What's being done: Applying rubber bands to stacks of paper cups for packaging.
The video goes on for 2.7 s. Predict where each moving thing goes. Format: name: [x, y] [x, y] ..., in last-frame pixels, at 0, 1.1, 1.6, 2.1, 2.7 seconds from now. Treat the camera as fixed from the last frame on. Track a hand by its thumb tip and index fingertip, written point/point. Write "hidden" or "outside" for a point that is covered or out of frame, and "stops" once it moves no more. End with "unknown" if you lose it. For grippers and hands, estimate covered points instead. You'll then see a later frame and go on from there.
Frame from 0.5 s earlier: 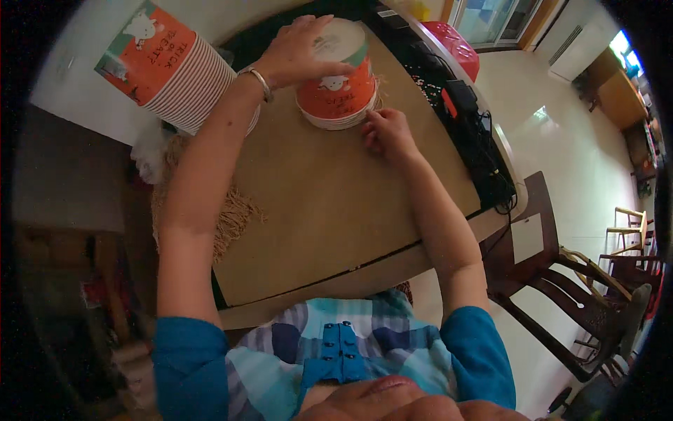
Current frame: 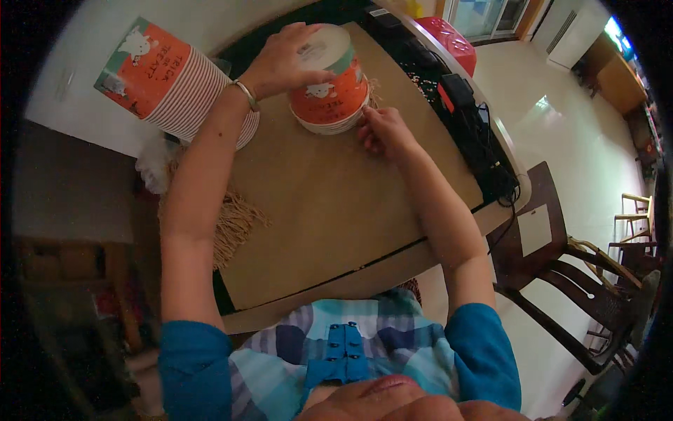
short stack of orange paper cups: [328, 82] [306, 89] stops
orange and green paper cup: [143, 68] [143, 68] [143, 68] [140, 79] [60, 100]
left hand: [327, 77]/[317, 26] [224, 119]/[222, 109] [136, 98]/[128, 90] [141, 86]/[132, 76] unknown
right hand: [366, 106]/[362, 122] [368, 148]/[365, 149] [230, 109]/[235, 67] [164, 53]/[185, 19] unknown

